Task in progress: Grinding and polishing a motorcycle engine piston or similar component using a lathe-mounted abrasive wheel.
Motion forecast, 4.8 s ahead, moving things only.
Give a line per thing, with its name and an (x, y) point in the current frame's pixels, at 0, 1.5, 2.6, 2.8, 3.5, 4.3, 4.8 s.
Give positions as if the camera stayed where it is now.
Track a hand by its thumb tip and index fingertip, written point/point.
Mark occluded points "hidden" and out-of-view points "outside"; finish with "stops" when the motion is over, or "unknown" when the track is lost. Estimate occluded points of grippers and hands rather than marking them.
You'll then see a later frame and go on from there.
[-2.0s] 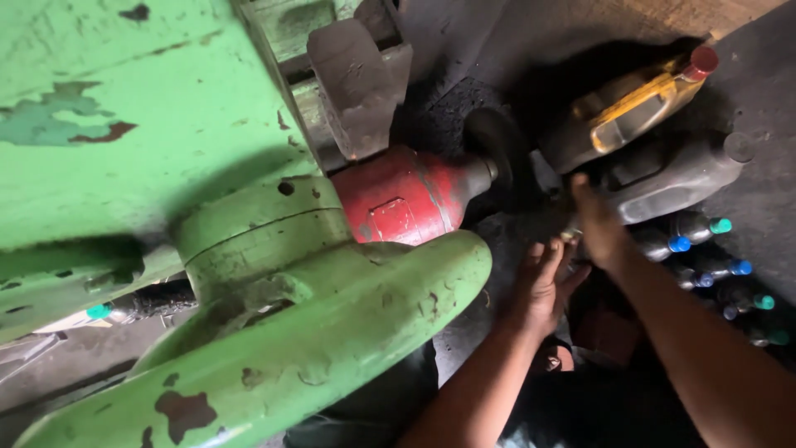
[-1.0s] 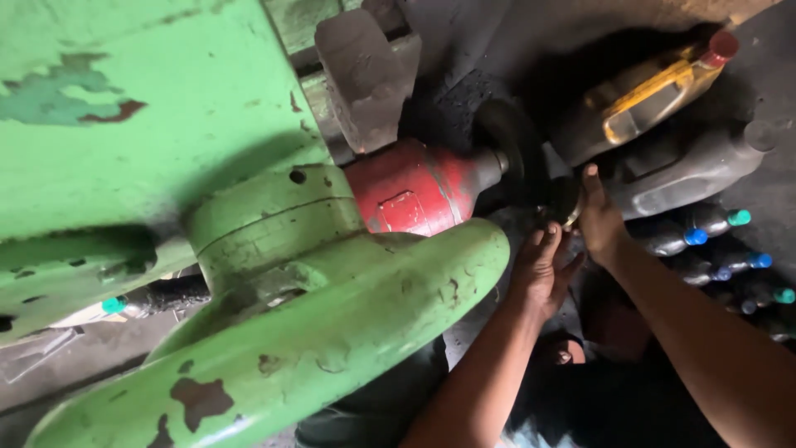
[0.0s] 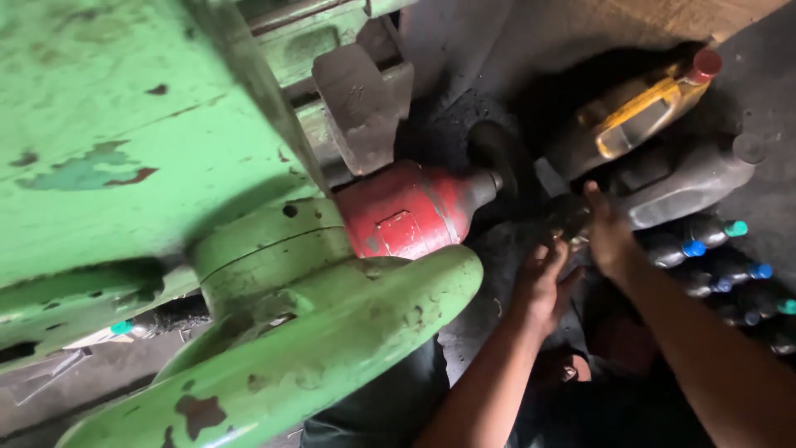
steel crankshaft half (disc with shaft): (568, 219) (528, 247) (533, 231) (536, 237) (531, 225) (538, 234) (541, 233)
left hand: (557, 245)/(563, 239) (495, 244)/(489, 245) (514, 247)/(502, 247) (515, 245)/(497, 242) (514, 244)/(500, 243) (526, 247)/(504, 244) (522, 246)/(504, 241)
right hand: (590, 189)/(571, 211) (534, 267)/(543, 265) (539, 235)/(553, 244) (543, 260)/(561, 257) (539, 232)/(556, 239) (546, 260)/(568, 244) (549, 254)/(572, 236)

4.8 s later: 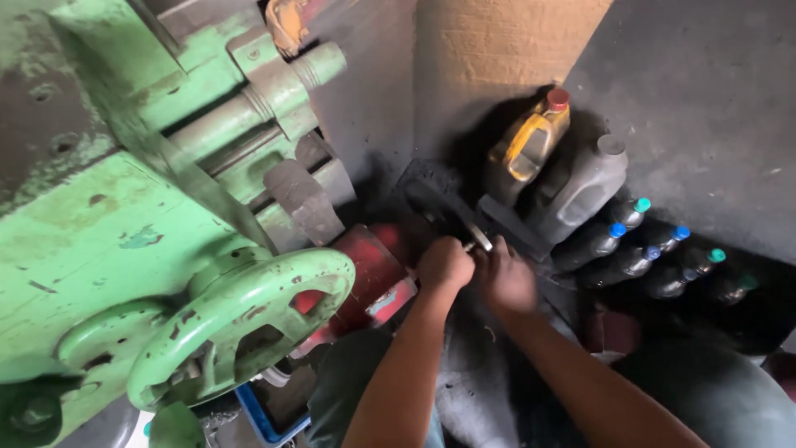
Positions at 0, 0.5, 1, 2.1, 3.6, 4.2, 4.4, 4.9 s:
right hand: (481, 250)/(497, 235) (485, 255)/(498, 251) (483, 252)/(496, 251) (485, 245)/(498, 246) stops

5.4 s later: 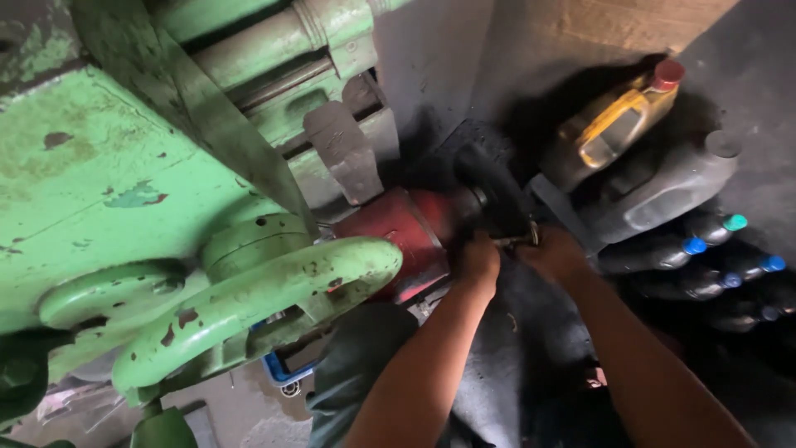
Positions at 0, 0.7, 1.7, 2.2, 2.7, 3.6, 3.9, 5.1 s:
steel crankshaft half (disc with shaft): (527, 235) (531, 222) (523, 229) (528, 213) (521, 234) (523, 194) (516, 216) (524, 262)
left hand: (485, 239)/(484, 242) (492, 229)/(497, 235) (483, 239)/(477, 238) (490, 225)/(489, 232) (480, 233)/(481, 240) (488, 206)/(496, 218) (489, 226)/(496, 242) (493, 259)/(488, 268)
right hand: (518, 251)/(528, 244) (524, 244)/(534, 249) (516, 243)/(529, 236) (520, 241)/(527, 235) (514, 253)/(517, 248) (524, 230)/(527, 213) (524, 241)/(531, 219) (533, 255)/(537, 247)

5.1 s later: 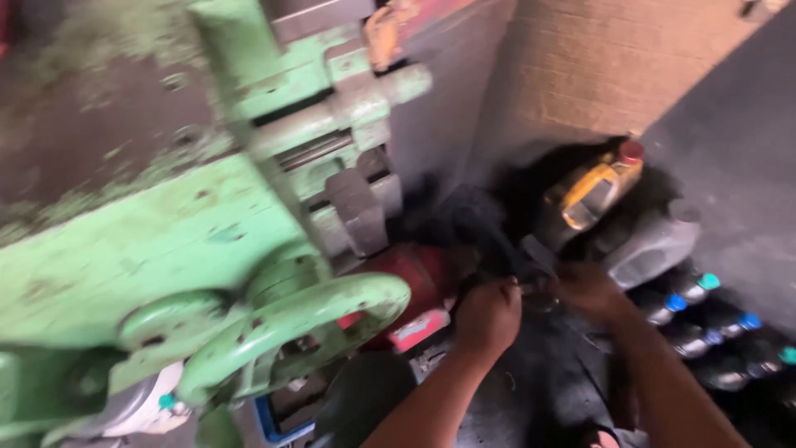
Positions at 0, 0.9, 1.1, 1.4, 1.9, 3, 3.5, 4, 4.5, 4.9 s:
steel crankshaft half (disc with shaft): (537, 291) (517, 266) (520, 258) (521, 274) (519, 270) (534, 258) (538, 252) (514, 284) (495, 298) (496, 298)
left hand: (509, 287)/(504, 297) (471, 259)/(478, 273) (475, 254)/(478, 272) (473, 267)/(477, 277) (490, 278)/(495, 294) (519, 286)/(513, 289) (496, 260)/(492, 263) (481, 289)/(479, 294) (465, 285)/(466, 280) (465, 280)/(467, 274)
right hand: (545, 284)/(549, 278) (522, 294)/(522, 290) (518, 288)/(525, 274) (520, 299)/(524, 285) (526, 294)/(523, 282) (549, 289)/(549, 273) (537, 284)/(539, 273) (518, 288)/(526, 296) (504, 299)/(503, 309) (504, 298)/(503, 309)

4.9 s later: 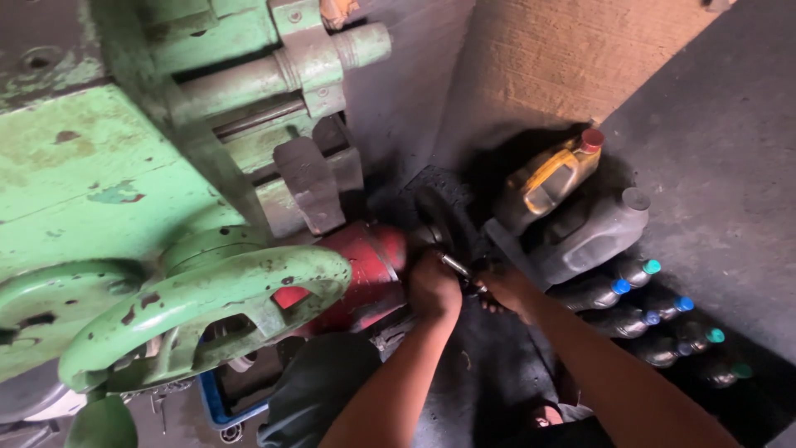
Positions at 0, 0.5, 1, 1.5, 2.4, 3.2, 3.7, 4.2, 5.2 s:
steel crankshaft half (disc with shaft): (470, 277) (484, 276) (480, 242) (483, 232) (465, 222) (485, 265) (493, 267) (467, 284) (482, 299)
left hand: (441, 259)/(442, 254) (447, 267)/(445, 277) (456, 277)/(453, 287) (446, 269)/(454, 274) (421, 248)/(425, 249) (448, 273)/(446, 286) (454, 261)/(457, 285) (440, 260)/(439, 269) (513, 325)/(527, 312)
right hand: (478, 278)/(477, 289) (491, 278)/(500, 281) (488, 260)/(492, 250) (490, 251)/(503, 243) (477, 248)/(482, 228) (497, 274)/(505, 267) (496, 281)/(496, 275) (481, 276)/(483, 281) (788, 435)/outside

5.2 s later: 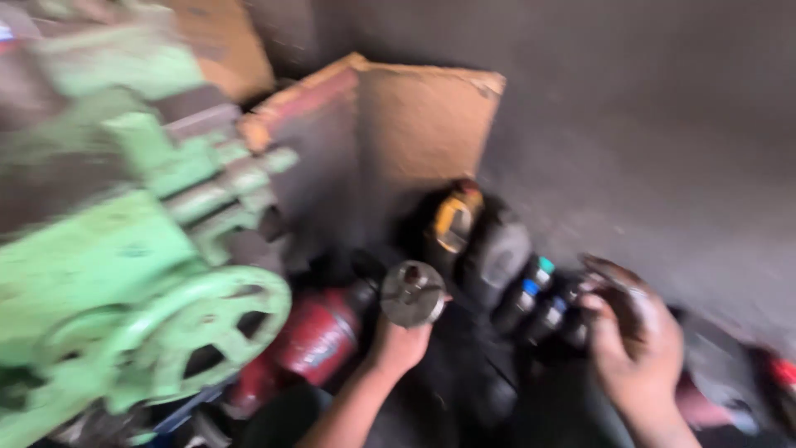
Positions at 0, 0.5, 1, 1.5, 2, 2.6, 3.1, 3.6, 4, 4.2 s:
steel crankshaft half (disc with shaft): (412, 294) (408, 376) (430, 379) stops
steel crankshaft half (disc with shaft): hidden outside (729, 406) (463, 259) (449, 281) (442, 267) (445, 267) (437, 266) (441, 262) (444, 262)
left hand: (437, 305)/(443, 292) (427, 375)/(424, 369) (458, 327)/(457, 324) (459, 277)/(468, 267) (449, 288)/(454, 280) (439, 277)/(451, 272) stops
right hand: (590, 303)/(593, 277) outside/(735, 437) (739, 423)/(732, 418) (491, 241)/(466, 246) (458, 260)/(461, 283) (454, 248)/(458, 271) (453, 244)/(454, 267) stops

